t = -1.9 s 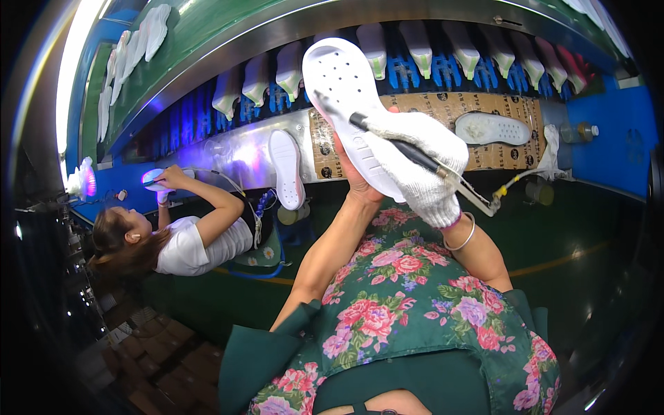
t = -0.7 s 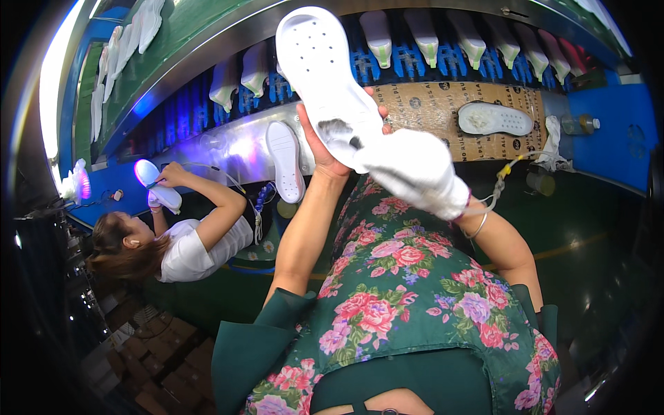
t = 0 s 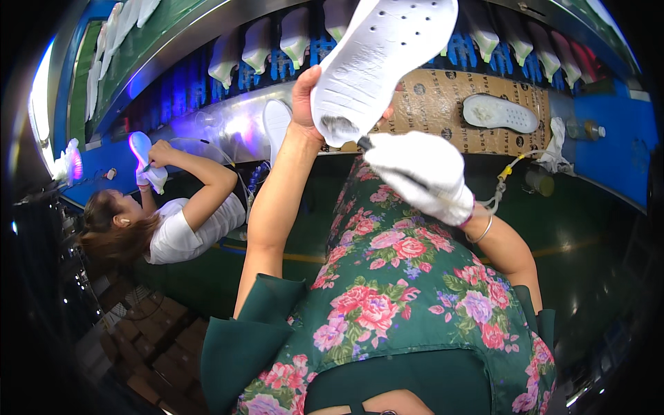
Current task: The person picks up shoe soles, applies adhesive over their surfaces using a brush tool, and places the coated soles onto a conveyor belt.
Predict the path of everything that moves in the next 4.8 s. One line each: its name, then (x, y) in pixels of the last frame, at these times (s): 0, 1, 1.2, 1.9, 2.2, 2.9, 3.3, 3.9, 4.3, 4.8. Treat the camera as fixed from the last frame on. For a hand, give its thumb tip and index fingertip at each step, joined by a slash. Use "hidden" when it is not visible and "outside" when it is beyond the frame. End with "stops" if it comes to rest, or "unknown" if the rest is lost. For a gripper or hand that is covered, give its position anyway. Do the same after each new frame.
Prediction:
glue brush with hose: (389, 161) (403, 151) (407, 139) (423, 152) (442, 139) (453, 142) (431, 128) (420, 127) (407, 105) (360, 139)
white shoe sole: (376, 57) (381, 60) (368, 70) (364, 82) (361, 67) outside stops
white shoe sole: hidden hidden hidden hidden hidden hidden hidden (152, 29) (262, 160) (363, 172)
left hand: (304, 62)/(380, 52) (312, 60)/(381, 52) (308, 63)/(372, 59) (312, 105)/(359, 85) (300, 101)/(356, 75) outside outside (152, 62)/(147, 62) (205, 125)/(212, 107) (322, 155)/(376, 154)
right hand: (385, 170)/(375, 158) (384, 155)/(384, 138) (400, 151)/(395, 137) (420, 162)/(414, 144) (444, 141)/(441, 129) (447, 142)/(448, 132) (429, 129)/(429, 121) (420, 127)/(422, 117) (414, 107)/(413, 87) (358, 147)/(356, 135)

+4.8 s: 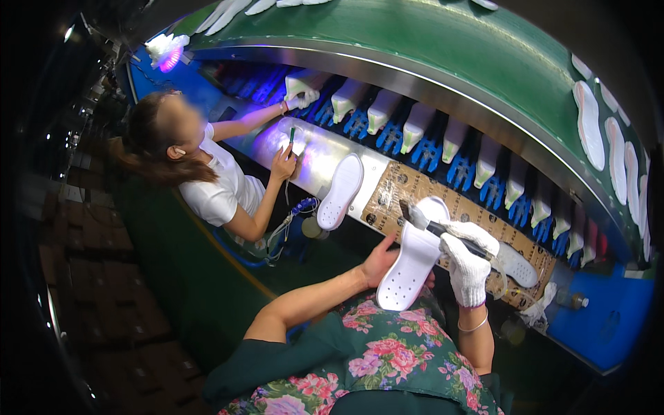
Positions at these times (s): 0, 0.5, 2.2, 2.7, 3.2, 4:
glue brush with hose: (448, 234) (466, 213) (426, 244) (421, 250) (427, 247) (465, 235)
white shoe sole: (414, 254) (426, 223) (398, 159) (430, 175) (437, 201) (431, 210)
left hand: (392, 225)/(430, 246) (397, 201)/(445, 211) (367, 139)/(425, 166) (403, 139)/(447, 177) (439, 165)/(443, 189) (416, 190)/(437, 193)
right hand: (444, 239)/(447, 231) (455, 214)/(460, 199) (410, 243)/(410, 230) (410, 249)/(409, 237) (416, 250)/(413, 239) (455, 234)/(458, 223)

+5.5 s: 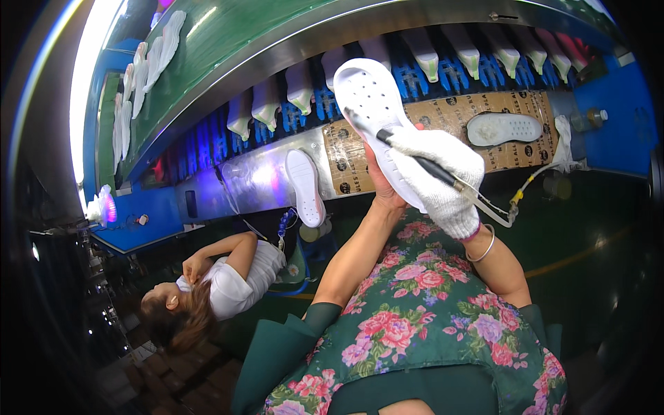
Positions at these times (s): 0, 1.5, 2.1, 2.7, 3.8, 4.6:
glue brush with hose: (415, 158) (412, 192) (407, 217) (427, 182) (471, 176) (449, 171)
white shoe sole: (384, 133) (366, 107) (410, 114) (397, 110) (367, 107) outside
left hand: (351, 145)/(406, 117) (320, 121)/(387, 97) (346, 103)/(412, 101) (346, 103)/(404, 100) (312, 149)/(388, 101) (246, 7)/outside
right hand: (403, 169)/(403, 141) (406, 204)/(395, 193) (405, 224)/(389, 215) (420, 190)/(416, 175) (476, 177)/(473, 167) (446, 169)/(444, 161)

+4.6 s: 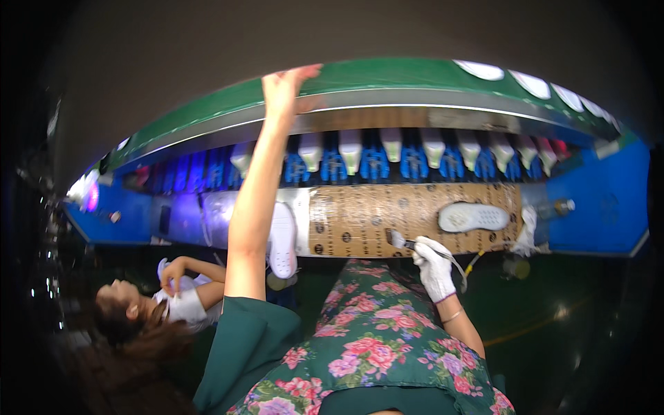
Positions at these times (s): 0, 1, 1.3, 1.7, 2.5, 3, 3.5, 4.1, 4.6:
glue brush with hose: (419, 248) (427, 232) (414, 239) (418, 248) (414, 244) (408, 237) (396, 234) (412, 248) (386, 272)
white shoe sole: hidden (276, 223) (348, 265) (372, 260) (369, 235) (372, 208) (369, 189) (366, 199) (346, 193)
left hand: (292, 64)/(293, 51) (243, 166)/(257, 164) (337, 212)/(354, 215) (343, 234)/(392, 239) (344, 218)/(382, 209) (366, 193)/(402, 197) (354, 184)/(396, 190) (331, 189)/(389, 187) (306, 183)/(371, 182)
right hand: (417, 246)/(416, 239) (428, 232)/(425, 222) (412, 245)/(410, 229) (411, 253)/(412, 242) (402, 249)/(406, 234) (414, 219)/(418, 217) (394, 231)/(415, 210) (399, 258)/(402, 244) (381, 276)/(379, 269)

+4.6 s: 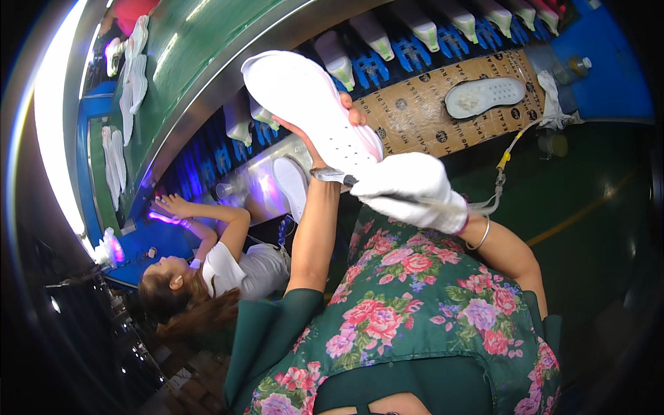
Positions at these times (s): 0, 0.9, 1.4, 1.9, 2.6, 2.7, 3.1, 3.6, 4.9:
glue brush with hose: (373, 189) (379, 201) (376, 194) (424, 126) (400, 155) (398, 153) (376, 136) (371, 129) (392, 169)
white shoe sole: (311, 114) (351, 122) (374, 134) (359, 128) (353, 137) (348, 131) (347, 131) (347, 125) (314, 119)
left hand: (267, 123)/(330, 90) (309, 95)/(373, 94) (372, 97)/(384, 105) (332, 103)/(378, 96) (324, 155)/(358, 124) (321, 152)/(364, 116) (325, 148)/(369, 108) (331, 141)/(375, 105) (284, 138)/(347, 98)
right hand: (371, 195)/(362, 187) (374, 210)/(359, 204) (375, 202)/(360, 198) (421, 133)/(415, 119) (390, 159)/(381, 148) (391, 159)/(381, 146) (374, 145)/(358, 128) (367, 151)/(360, 127) (378, 185)/(366, 174)

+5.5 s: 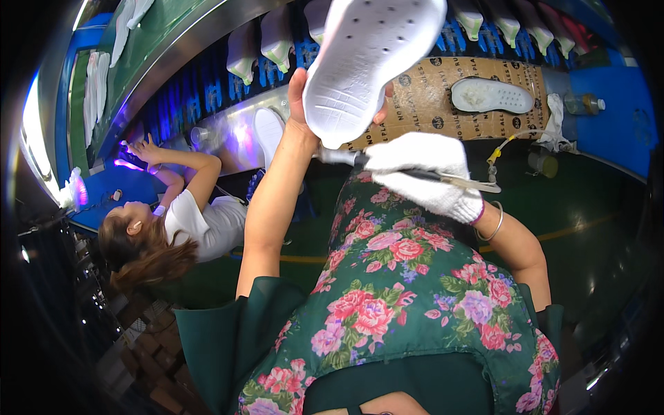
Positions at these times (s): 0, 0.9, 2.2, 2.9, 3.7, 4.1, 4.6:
glue brush with hose: (394, 168) (386, 159) (460, 145) (411, 120) (393, 69) (363, 104) (355, 105)
white shoe sole: hidden hidden hidden hidden (294, 151) (347, 155) (327, 118)
left hand: (287, 68)/(377, 56) (298, 48)/(374, 39) outside/(584, 28) (167, 5)/(159, 1) (247, 90)/(252, 81) (310, 129)/(365, 124) (272, 120)/(344, 85)
right hand: (384, 176)/(375, 164) (375, 168)/(369, 152) (455, 144)/(455, 134) (413, 119)/(411, 108) (401, 73)/(396, 58) (367, 107)/(361, 88) (351, 113)/(344, 93)

